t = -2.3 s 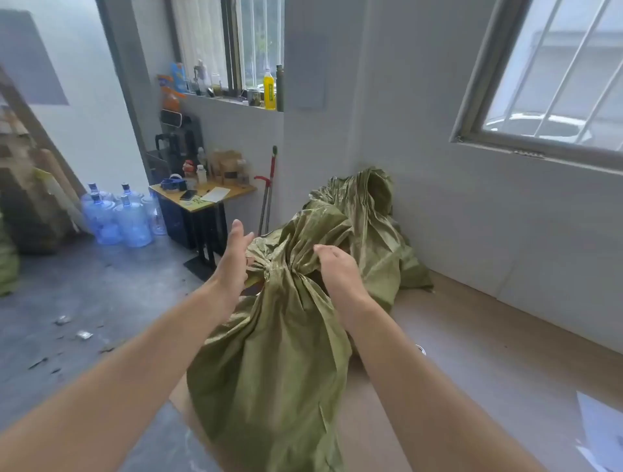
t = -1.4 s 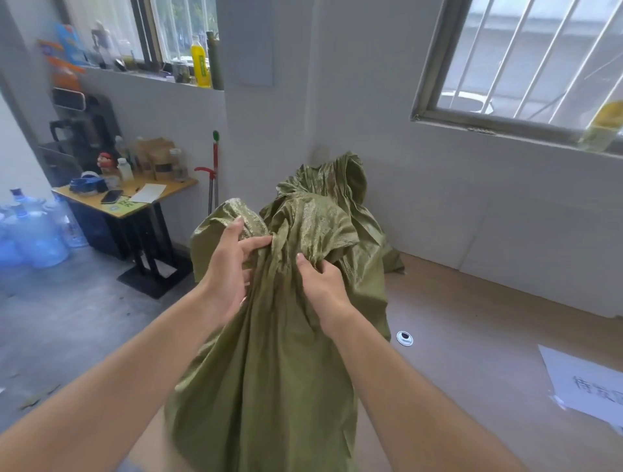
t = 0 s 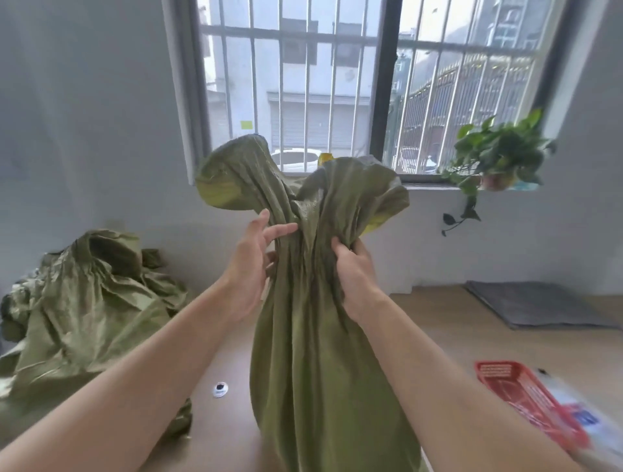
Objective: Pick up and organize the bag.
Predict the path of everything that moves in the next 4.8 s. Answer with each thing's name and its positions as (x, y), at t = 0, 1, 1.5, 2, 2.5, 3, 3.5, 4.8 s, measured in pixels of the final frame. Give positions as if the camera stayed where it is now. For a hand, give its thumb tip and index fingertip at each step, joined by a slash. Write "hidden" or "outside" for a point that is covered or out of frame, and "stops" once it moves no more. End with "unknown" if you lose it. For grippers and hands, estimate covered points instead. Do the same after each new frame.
green woven sack: (316, 321) (428, 387) (433, 350) (429, 355) (424, 359) (430, 367) (448, 380) (435, 370)
left hand: (264, 213)/(299, 229) (368, 315)/(359, 316) (327, 270)/(310, 248) (326, 283)/(325, 275) (351, 299)/(345, 294) (360, 293)/(365, 281) (409, 296)/(410, 283) (412, 274)/(420, 285)
right hand: (336, 242)/(330, 235) (463, 296)/(456, 294) (516, 254)/(530, 247) (512, 261)/(511, 262) (520, 258)/(500, 260) (487, 262)/(471, 273) (479, 275)/(457, 277) (426, 270)/(408, 281)

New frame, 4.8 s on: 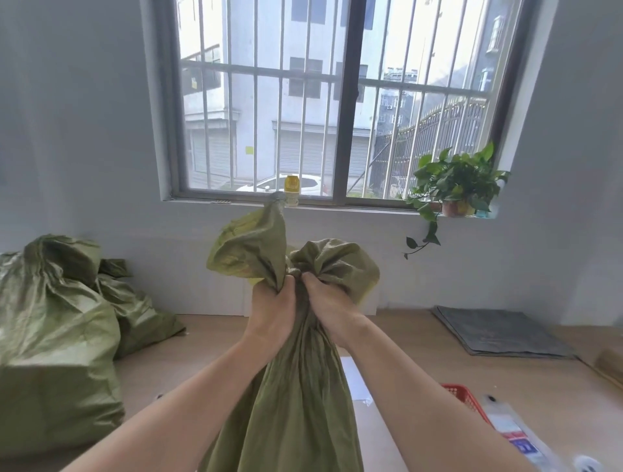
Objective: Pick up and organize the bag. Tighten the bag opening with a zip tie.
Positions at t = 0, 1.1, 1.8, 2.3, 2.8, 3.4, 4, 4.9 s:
green woven sack: (297, 365) (293, 363) (308, 409) (311, 448) (305, 456) (306, 457) (344, 442) (450, 431)
left hand: (287, 276)/(297, 287) (322, 321)/(311, 280) (323, 342)/(323, 344) (326, 357)/(311, 380) (320, 383)/(313, 400) (313, 388)/(309, 396) (389, 390)/(390, 405) (516, 427)/(510, 432)
right hand: (300, 273)/(294, 285) (278, 261)/(293, 259) (275, 260)/(291, 257) (302, 310)/(308, 305) (317, 282)/(320, 286) (298, 319)/(310, 317) (440, 376)/(421, 386) (553, 471)/outside

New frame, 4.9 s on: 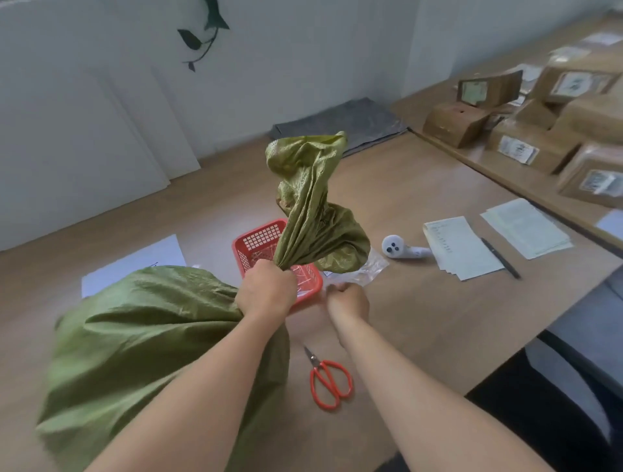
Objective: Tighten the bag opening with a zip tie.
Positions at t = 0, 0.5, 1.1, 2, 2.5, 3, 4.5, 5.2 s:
green woven sack: (190, 326) (212, 299) (203, 298) (121, 355) outside outside outside outside
left hand: (282, 271)/(279, 278) (299, 264)/(295, 267) (290, 261)/(291, 266) (113, 244)/(125, 258) outside outside outside outside
right hand: (332, 290)/(326, 293) (350, 293)/(349, 286) (365, 295)/(357, 291) (161, 233)/(166, 240) outside outside outside outside

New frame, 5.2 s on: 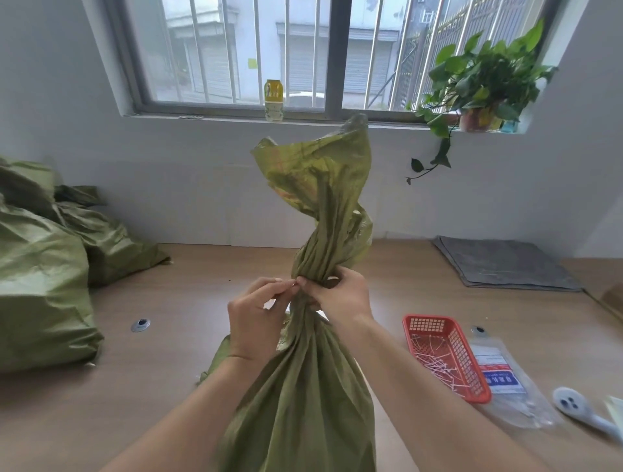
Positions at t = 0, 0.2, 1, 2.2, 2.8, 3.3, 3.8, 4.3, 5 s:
green woven sack: (307, 365) (300, 361) (293, 356) (297, 356) (299, 356) (302, 356) (302, 362) (305, 369) (318, 374)
white zip tie: (295, 282) (298, 286) (304, 278) (305, 285) (304, 283) (308, 280) (301, 291) (306, 293) (311, 295)
left hand: (290, 290)/(291, 283) (292, 284)/(293, 282) (296, 277)/(300, 276) (300, 289)/(305, 284) (299, 288)/(297, 284) (304, 291)/(302, 284) (305, 297)/(292, 302) (309, 299)/(305, 296) (305, 294)/(324, 291)
right hand: (297, 279)/(309, 276) (307, 285)/(314, 278) (308, 282)/(306, 275) (309, 284)/(308, 283) (322, 276)/(316, 282) (306, 276)/(311, 294) (306, 287)/(311, 302) (310, 285)/(316, 304) (388, 286)/(357, 293)

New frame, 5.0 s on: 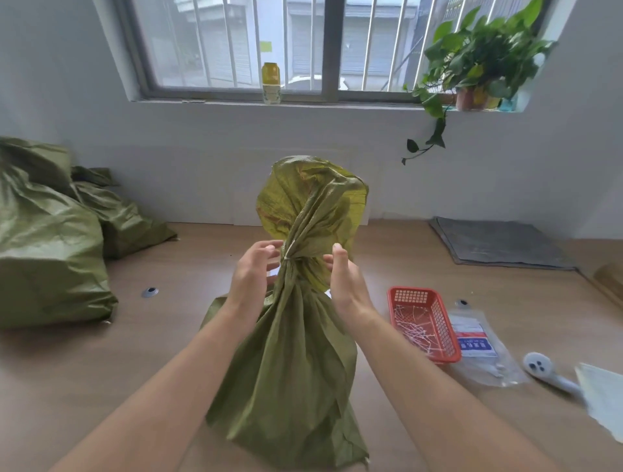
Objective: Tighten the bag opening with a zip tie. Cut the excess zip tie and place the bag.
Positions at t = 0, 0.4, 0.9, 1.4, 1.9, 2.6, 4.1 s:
red-handled scissors: hidden hidden hidden (457, 439) (439, 435) (436, 380) (337, 292)
left hand: (269, 247)/(288, 246) (302, 292)/(318, 279) (407, 360)/(416, 346) (440, 394)/(438, 384) (421, 399)/(423, 397) (423, 350)/(424, 342) (291, 249)/(291, 233)
right hand: (337, 240)/(321, 252) (368, 301)/(346, 310) (454, 378)/(432, 392) (468, 447)/(455, 432) (442, 451)/(445, 441) (432, 369)/(433, 378) (333, 277)/(334, 286)

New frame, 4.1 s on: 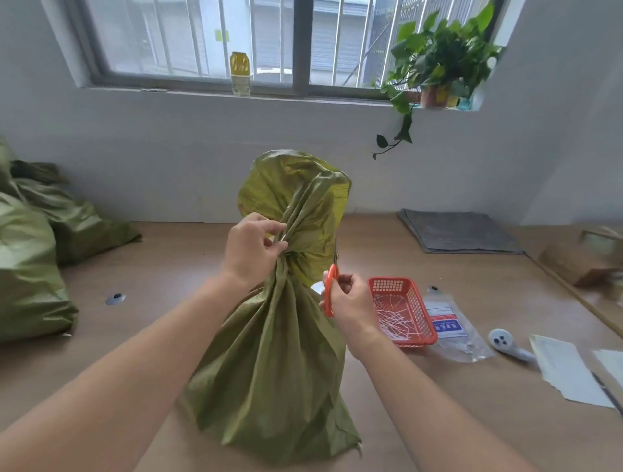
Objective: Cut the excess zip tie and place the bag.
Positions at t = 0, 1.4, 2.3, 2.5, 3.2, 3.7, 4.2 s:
red-handled scissors: (332, 284) (298, 274) (296, 275) (295, 278) (380, 300) (430, 353) (432, 395)
white zip tie tail piece: hidden hidden hidden (276, 234) (368, 251) (418, 296) (417, 310)
left hand: (285, 244)/(284, 228) (278, 216)/(280, 215) (279, 218)/(282, 217) (275, 216)/(279, 215) (361, 235)/(367, 234) (407, 281)/(411, 281) (408, 307)/(413, 305)
right hand: (328, 269)/(328, 279) (294, 279)/(304, 278) (297, 280)/(304, 281) (297, 285)/(304, 286) (382, 309)/(387, 303) (432, 350)/(440, 355) (441, 399)/(440, 392)

